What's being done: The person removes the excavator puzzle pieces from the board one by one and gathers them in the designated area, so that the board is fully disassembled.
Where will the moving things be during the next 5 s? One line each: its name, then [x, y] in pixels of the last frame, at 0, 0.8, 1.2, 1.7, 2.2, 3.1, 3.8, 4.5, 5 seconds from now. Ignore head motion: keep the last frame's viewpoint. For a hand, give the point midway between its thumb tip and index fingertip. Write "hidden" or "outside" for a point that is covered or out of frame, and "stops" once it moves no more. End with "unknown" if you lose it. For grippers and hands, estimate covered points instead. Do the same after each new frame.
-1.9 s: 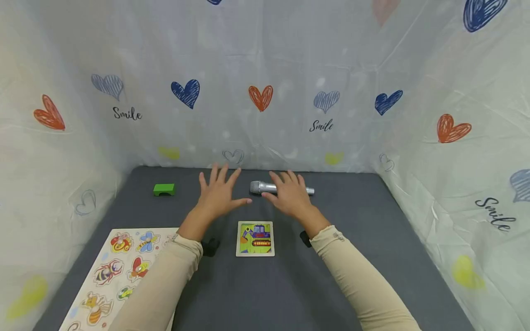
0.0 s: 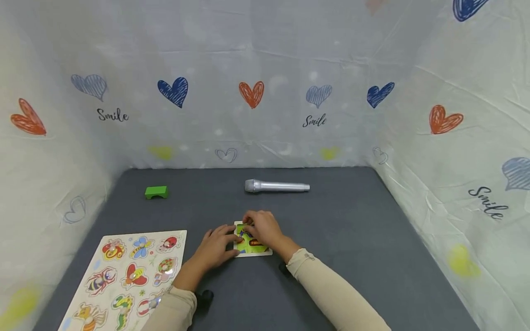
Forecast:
green corner puzzle piece with excavator arm: [243, 228] [277, 225] hidden hidden hidden hidden [276, 224] stops
green edge puzzle piece with purple patch: [252, 228] [252, 228] [252, 228] [251, 228] [251, 228] [265, 215] [287, 223] hidden hidden
right hand: [242, 225] [276, 221] [263, 221] [245, 229] [245, 228] [264, 216] [286, 220] [257, 231] [257, 230]

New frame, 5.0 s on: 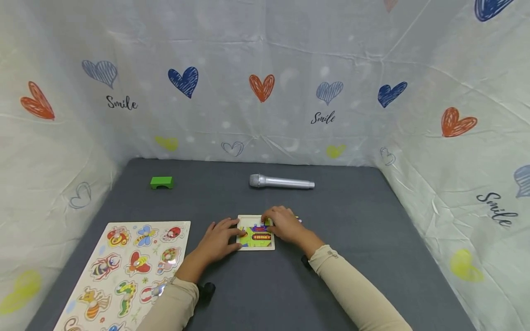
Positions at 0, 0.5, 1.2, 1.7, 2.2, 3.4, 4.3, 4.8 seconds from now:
green corner puzzle piece with purple cab: [267, 222] [270, 219] [308, 219] [306, 220] hidden [306, 220] stops
green edge puzzle piece with orange bucket: [246, 232] [246, 232] [246, 232] [246, 232] [246, 232] [246, 230] [281, 229] hidden
right hand: [261, 225] [267, 217] [305, 215] [305, 216] [275, 217] [247, 226] [281, 227] [260, 226]

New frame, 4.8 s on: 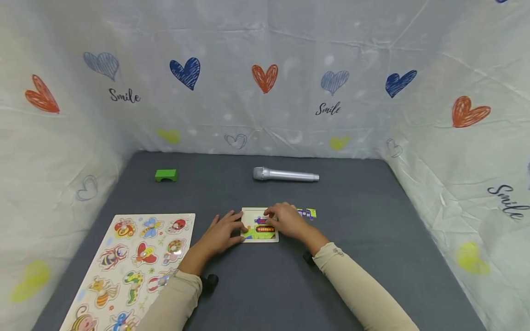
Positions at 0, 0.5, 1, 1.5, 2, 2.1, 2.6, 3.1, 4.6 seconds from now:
purple and red center puzzle piece: [260, 224] [261, 224] [262, 223] [292, 218] [299, 224] [299, 224] hidden hidden [298, 223]
edge puzzle piece with red track: [271, 227] [271, 227] [271, 227] [271, 227] [271, 227] [271, 227] [271, 227] [270, 223] [314, 224]
right hand: [263, 219] [260, 222] [260, 220] [291, 216] [301, 220] [301, 220] [284, 219] [269, 224] [317, 222]

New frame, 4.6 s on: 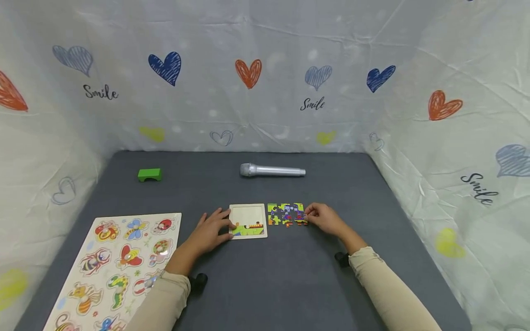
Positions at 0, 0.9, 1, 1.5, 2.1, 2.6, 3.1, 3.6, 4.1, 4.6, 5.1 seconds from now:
green corner puzzle piece with blue patch: [238, 232] [238, 232] [238, 232] [238, 232] [238, 229] [249, 225] [274, 233] stops
lime green edge puzzle piece: [248, 231] [248, 231] [248, 231] [248, 231] [248, 231] [248, 231] [248, 231] [248, 231] [248, 231] [248, 230] [258, 226]
right hand: [304, 216] [294, 215] [286, 215] [238, 225] [236, 225] [248, 217] [271, 226] [269, 224] [249, 227] [248, 228] [259, 221]

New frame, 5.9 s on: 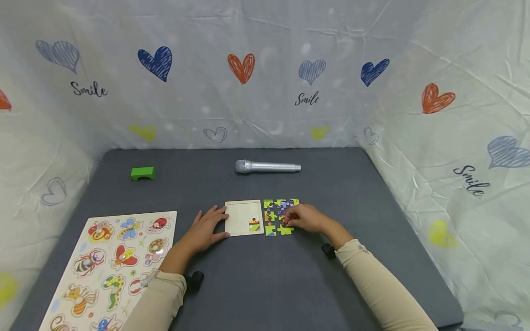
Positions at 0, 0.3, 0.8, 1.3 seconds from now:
right hand: [284, 224] [274, 224] [253, 223] [253, 220]

